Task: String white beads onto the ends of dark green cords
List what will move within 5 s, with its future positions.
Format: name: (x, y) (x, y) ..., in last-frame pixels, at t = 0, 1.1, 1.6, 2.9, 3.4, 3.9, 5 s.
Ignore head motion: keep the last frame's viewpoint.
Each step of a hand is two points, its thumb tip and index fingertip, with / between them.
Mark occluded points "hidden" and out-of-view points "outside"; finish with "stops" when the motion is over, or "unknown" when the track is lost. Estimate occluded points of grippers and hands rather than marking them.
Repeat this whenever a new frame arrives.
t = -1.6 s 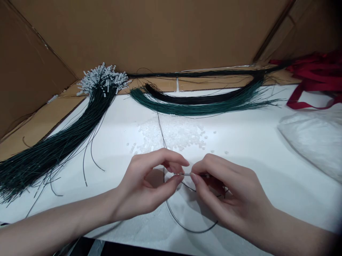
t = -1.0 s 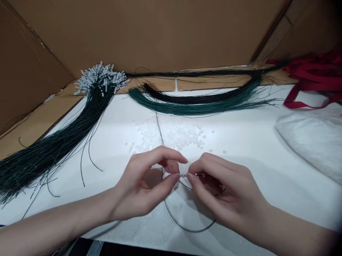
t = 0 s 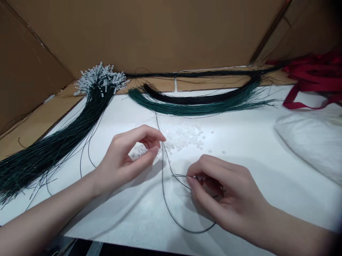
small white bead: hidden (175, 165) (173, 171) (176, 173) (177, 173) (177, 173) (180, 175)
left hand: (159, 152)/(167, 145) (177, 162)/(175, 166) (175, 165)/(179, 173) (179, 174)/(177, 170) (179, 176)/(176, 167) (179, 175)/(175, 166) (181, 180)/(179, 170)

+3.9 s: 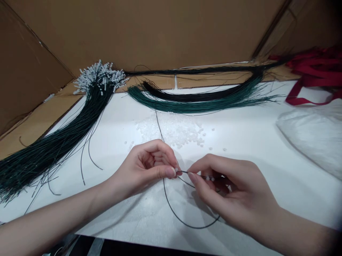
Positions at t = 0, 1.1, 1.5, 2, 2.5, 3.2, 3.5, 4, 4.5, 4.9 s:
small white bead: (176, 170) (179, 172) (179, 172) (179, 173) (179, 172) (180, 172) (180, 172) (181, 173) (182, 172) (199, 176)
left hand: (179, 172)/(175, 163) (181, 177)/(178, 167) (180, 178)/(177, 169) (181, 178)/(177, 168) (181, 177)/(177, 169) (181, 176)/(177, 168) (181, 177)/(177, 170) (176, 180)/(185, 171) (176, 177)/(187, 173) (175, 181)/(188, 176)
right hand: (195, 174)/(193, 184) (194, 176)/(192, 187) (194, 176)/(191, 185) (195, 176)/(191, 186) (194, 175)/(189, 185) (193, 176)/(191, 185) (194, 176)/(192, 186) (193, 176)/(189, 184) (193, 178)/(189, 185) (197, 181)/(190, 182)

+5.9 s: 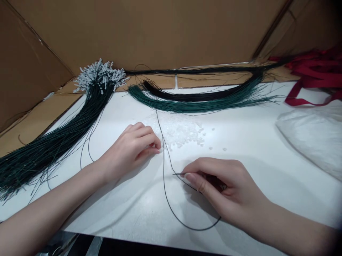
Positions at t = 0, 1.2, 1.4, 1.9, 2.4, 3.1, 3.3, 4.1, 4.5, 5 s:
left hand: (158, 147)/(158, 151) (178, 169)/(181, 170) (175, 166)/(177, 174) (180, 172)/(178, 172) (180, 175)/(177, 172) (183, 184)/(182, 165) (181, 183)/(181, 164) (183, 183)/(183, 164) stops

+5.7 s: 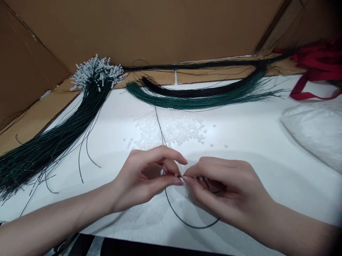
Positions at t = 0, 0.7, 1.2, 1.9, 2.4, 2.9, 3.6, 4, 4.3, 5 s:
left hand: (183, 182)/(185, 164) (183, 182)/(185, 167) (184, 182)/(186, 166) (183, 180)/(188, 155) (176, 179)/(188, 156) (166, 162)/(175, 152) (159, 147)/(158, 151) (178, 178)/(179, 169) (180, 183)/(181, 169) (179, 181)/(181, 167)
right hand: (191, 178)/(188, 189) (192, 178)/(187, 189) (191, 177)/(188, 188) (193, 178)/(195, 194) (191, 181)/(193, 186) (193, 179)/(195, 190) (191, 176)/(186, 183) (190, 176)/(188, 184) (191, 176)/(190, 184) (192, 177)/(191, 185)

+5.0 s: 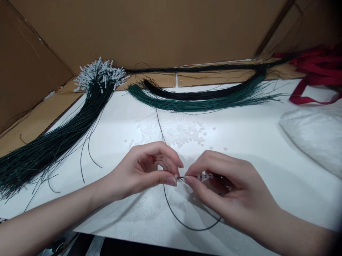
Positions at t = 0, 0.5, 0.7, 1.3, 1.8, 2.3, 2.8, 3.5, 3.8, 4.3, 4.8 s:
small white bead: (176, 176) (177, 178) (178, 178) (180, 176) (179, 175) (180, 174) (181, 174) (181, 174) (181, 174) (183, 173) (184, 173)
left hand: (178, 182)/(180, 169) (178, 182)/(181, 169) (179, 184)/(182, 170) (178, 182)/(181, 166) (183, 179)/(187, 172) (185, 177)/(181, 173) (184, 179)/(180, 167) (184, 181)/(181, 168) (184, 182)/(182, 168) (182, 180)/(184, 168) (184, 180)/(187, 168)

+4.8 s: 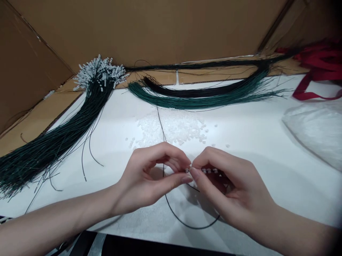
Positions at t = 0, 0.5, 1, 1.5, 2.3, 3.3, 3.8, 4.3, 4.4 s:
small white bead: hidden hidden hidden hidden (169, 164) (177, 172) stops
left hand: (187, 177)/(190, 164) (181, 176)/(192, 169) (172, 161)/(180, 154) (155, 148)/(153, 146) (167, 162)/(167, 161) (181, 176)/(184, 172) (181, 181)/(182, 168) (183, 187)/(184, 167) (183, 186)/(184, 167)
right hand: (195, 173)/(196, 182) (194, 176)/(192, 176) (195, 177)/(192, 182) (191, 176)/(190, 181) (191, 174)/(190, 182) (192, 173)/(191, 183) (193, 172)/(192, 182) (193, 175)/(192, 185) (193, 175)/(192, 185)

